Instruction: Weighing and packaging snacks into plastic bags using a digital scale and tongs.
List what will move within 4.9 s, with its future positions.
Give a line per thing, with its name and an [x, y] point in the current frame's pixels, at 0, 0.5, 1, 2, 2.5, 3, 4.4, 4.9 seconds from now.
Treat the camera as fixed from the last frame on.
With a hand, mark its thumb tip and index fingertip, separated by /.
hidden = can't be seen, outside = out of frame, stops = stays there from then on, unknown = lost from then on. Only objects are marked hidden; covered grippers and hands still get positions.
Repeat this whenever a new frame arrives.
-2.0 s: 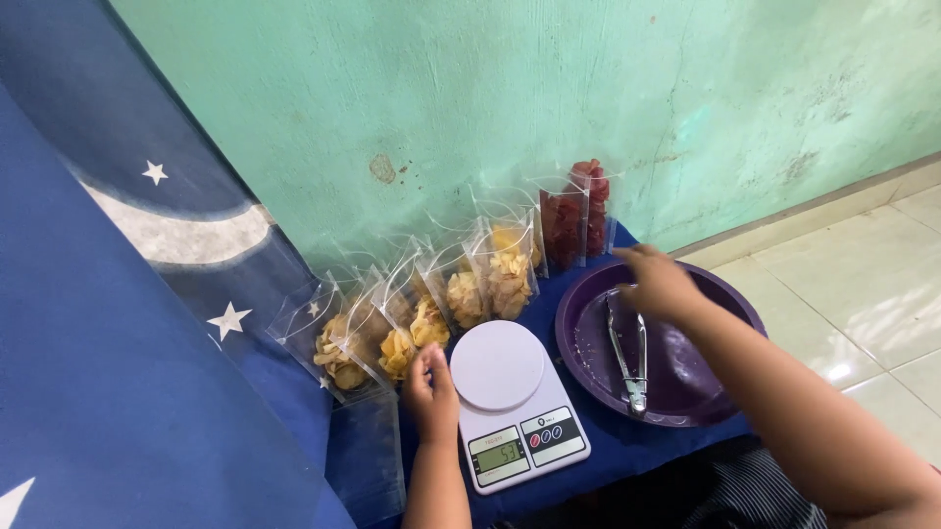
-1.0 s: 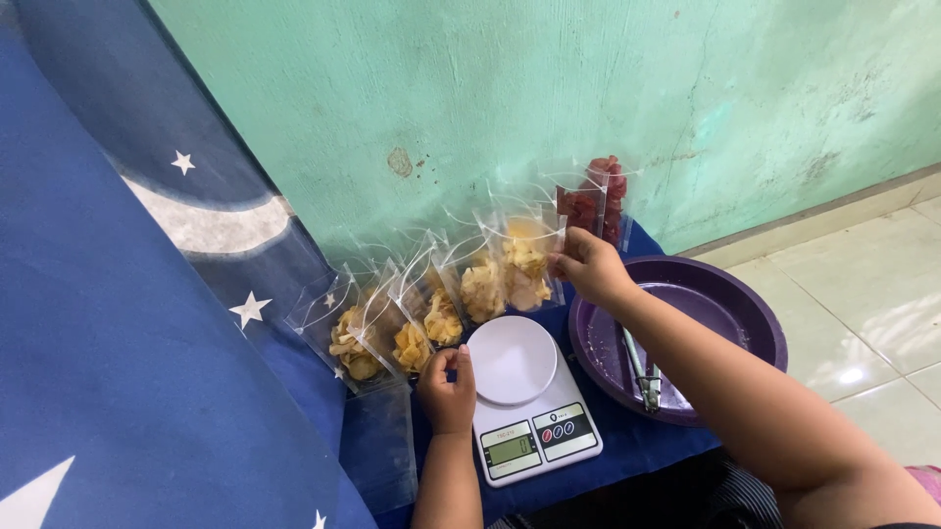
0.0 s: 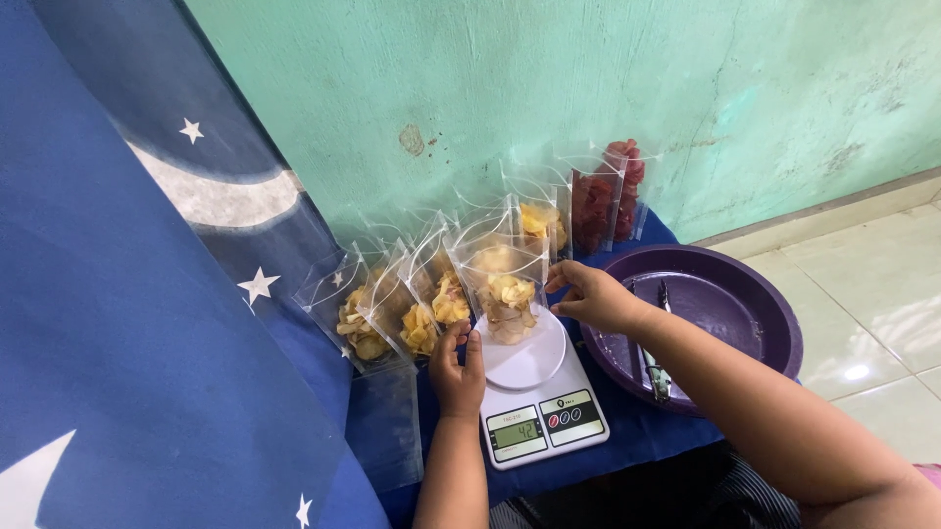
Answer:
clear bag of pale chips: [506, 291] [506, 291] [503, 289] [451, 313] [447, 311] [438, 314] [504, 289] [501, 296]
clear bag of light yellow chips: [554, 222] [554, 222] [554, 222] [552, 224] [591, 204] [527, 289] [619, 210] [556, 209]
left hand: [476, 332]/[468, 322] [477, 333]/[470, 321] [493, 337]/[473, 318] [500, 334]/[462, 327] [495, 334]/[457, 324] [490, 342]/[451, 331] [477, 328]/[466, 314] [479, 334]/[479, 332]
right hand: [558, 307]/[549, 280] [562, 312]/[550, 286] [546, 309]/[538, 300] [565, 228]/[570, 223] [622, 204]/[617, 205] [562, 285]/[557, 284] [649, 197]/[653, 200] [575, 204]/[572, 206]

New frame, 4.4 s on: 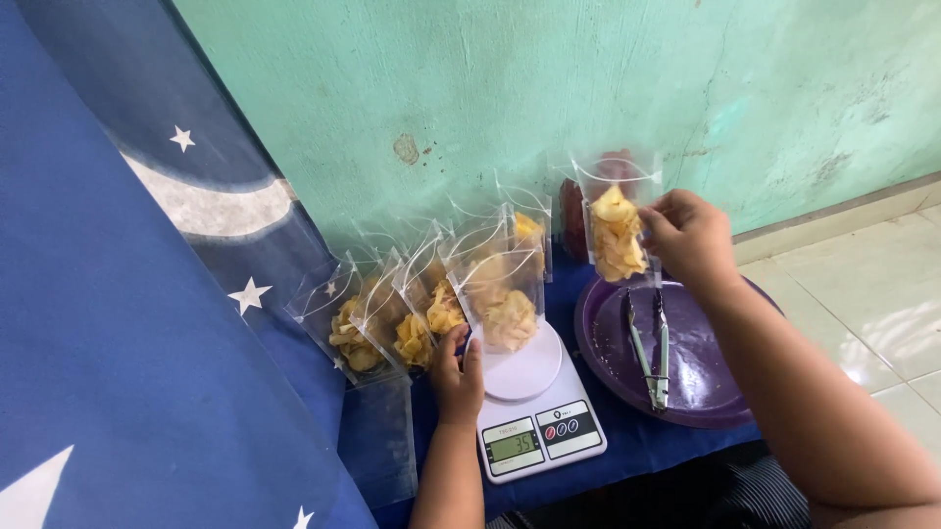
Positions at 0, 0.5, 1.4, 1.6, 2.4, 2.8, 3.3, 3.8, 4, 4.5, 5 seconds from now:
clear bag of pale chips: [503, 301] [500, 308] [505, 310] [505, 310] [566, 248] [584, 238] [576, 228] stops
clear bag of light yellow chips: [617, 225] [555, 222] stops
clear bag of deep yellow chips: [526, 228] [526, 228] [526, 228] [526, 228] [526, 228] [526, 228] [526, 228] [526, 228] [526, 228] [526, 246] [538, 245]
left hand: [477, 341]/[465, 327] [478, 346]/[479, 344] [449, 349]/[455, 333] [449, 348]/[454, 333] [463, 347]/[469, 334] [463, 345]/[470, 334] [464, 344]/[468, 333] stops
right hand: [646, 212]/[650, 215] [574, 217]/[570, 219] [570, 300]/[556, 293] [568, 317]/[551, 291] [595, 244]/[589, 238] [613, 232]/[609, 228] [554, 272]/[555, 248] [539, 263]/[544, 216] [542, 245]/[554, 188] [530, 218]/[537, 216] [582, 187]/[588, 200]

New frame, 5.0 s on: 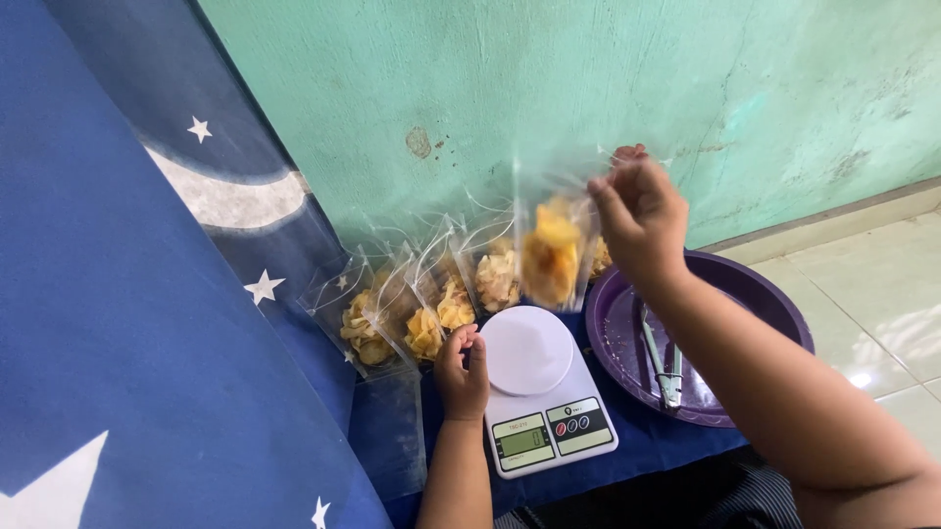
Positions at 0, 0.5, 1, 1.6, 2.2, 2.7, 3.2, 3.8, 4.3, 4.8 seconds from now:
clear bag of pale chips: [600, 256] [600, 256] [600, 236] [576, 236] [547, 238] stops
clear bag of deep yellow chips: [554, 240] [511, 313] stops
left hand: [480, 339]/[479, 327] [512, 357]/[472, 322] [453, 342]/[460, 331] [455, 340]/[466, 332] [468, 342]/[469, 331] [473, 342]/[470, 328] [484, 341]/[477, 325] [483, 343]/[477, 326] stops
right hand: [598, 181]/[604, 194] [607, 213]/[615, 199] [609, 235]/[631, 189] [599, 231]/[600, 234] [561, 236]/[583, 216] [563, 378]/[557, 316] [556, 390]/[556, 314] [557, 390]/[555, 313] [557, 389]/[553, 313] [541, 341]/[550, 294]

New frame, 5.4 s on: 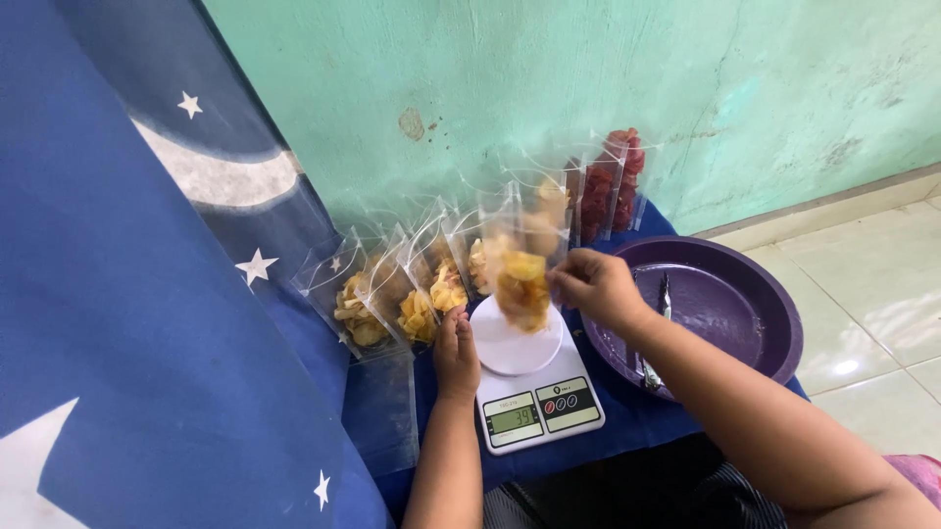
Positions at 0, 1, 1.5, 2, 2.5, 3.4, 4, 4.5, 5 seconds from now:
clear bag of deep yellow chips: [522, 275] [535, 224] stops
clear bag of cream chips: [482, 256] [482, 256] [482, 256] [471, 240] [499, 300] stops
right hand: [554, 276]/[555, 283] [543, 240]/[559, 227] [487, 251]/[485, 188] [499, 214]/[492, 202] [519, 267]/[510, 221] [645, 276]/[660, 269] [641, 266]/[665, 264] stops

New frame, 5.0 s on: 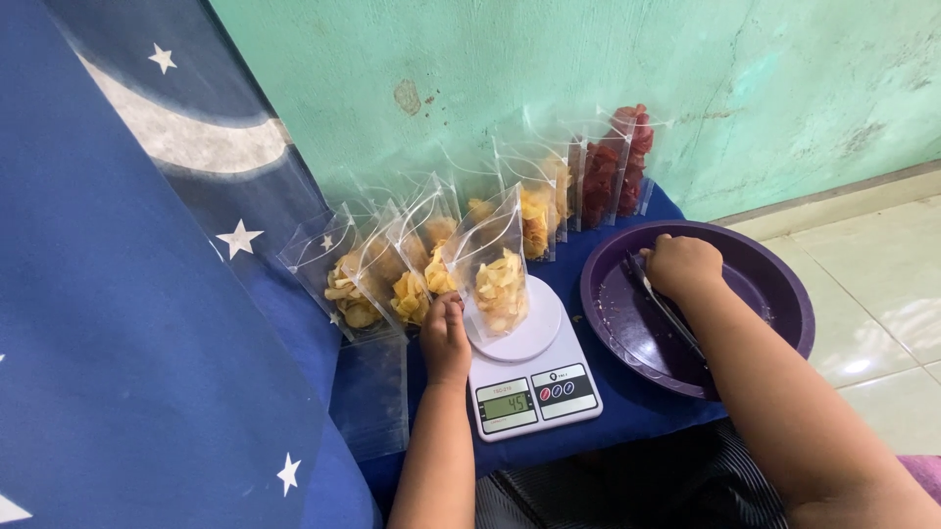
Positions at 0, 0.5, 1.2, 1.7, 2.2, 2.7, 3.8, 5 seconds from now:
clear bag of pale chips: [479, 200] [479, 200] [479, 200] [479, 200] [479, 200] [478, 204] [529, 275] [530, 274]
clear bag of cream chips: [496, 275] [494, 269] [488, 269] [554, 227] [565, 212] [565, 212] [565, 212] [494, 203]
metal tongs: [665, 306] [667, 305] [658, 285] stops
left hand: [452, 303]/[462, 296] [511, 313]/[488, 295] [499, 311]/[485, 300] [499, 307]/[467, 281] [475, 297]/[459, 284] [463, 295]/[459, 291] [470, 304]/[477, 289] [457, 296]/[471, 289]
right hand: [645, 251]/[672, 253] [644, 251]/[670, 253] [521, 274]/[524, 237] [585, 205]/[583, 206] [521, 239]/[513, 214] [477, 245]/[490, 207] [604, 269]/[603, 239] [521, 213]/[526, 207]

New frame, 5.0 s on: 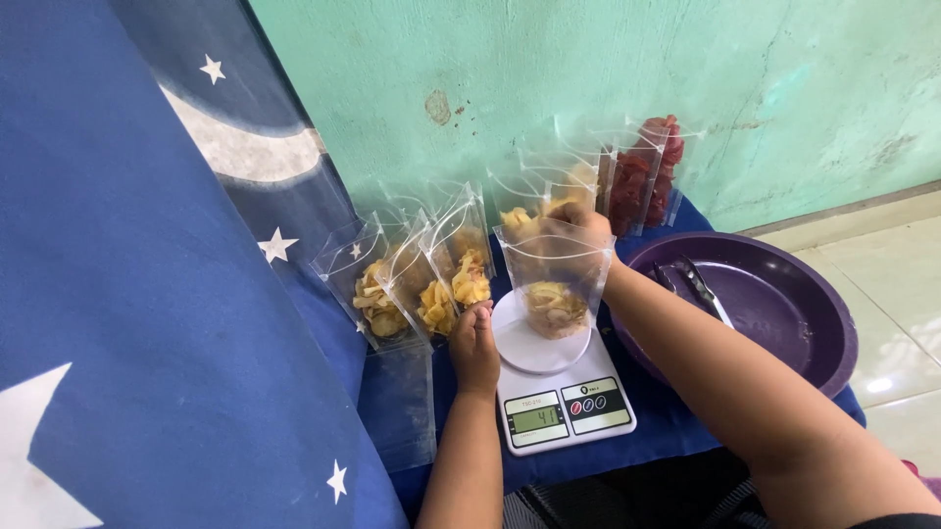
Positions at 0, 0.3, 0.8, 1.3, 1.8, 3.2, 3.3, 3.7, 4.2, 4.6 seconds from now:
clear bag of pale chips: [556, 289] [556, 289] [556, 289] [556, 289] [556, 289] [523, 248] [513, 242] [492, 239] [494, 244] [498, 251]
clear bag of golden chips: [466, 272] [466, 272] [466, 272] [466, 272] [466, 272] [466, 272] [463, 277] [462, 278] [452, 293] [518, 305]
left hand: [480, 311]/[493, 303] [479, 311]/[493, 303] [479, 310]/[493, 303] [479, 310]/[493, 303] [477, 311]/[494, 305] [472, 312]/[447, 298] [472, 311]/[451, 300] [457, 313]/[454, 310] [433, 325]/[430, 322] [452, 318]/[451, 318]
right hand: [545, 226]/[550, 220] [578, 218]/[603, 198] [553, 218]/[566, 213] [522, 258]/[532, 244] [511, 234]/[517, 232] [545, 250]/[558, 254] [537, 238]/[545, 247] [507, 229]/[513, 230] [510, 246]/[516, 237] [577, 280]/[582, 268]

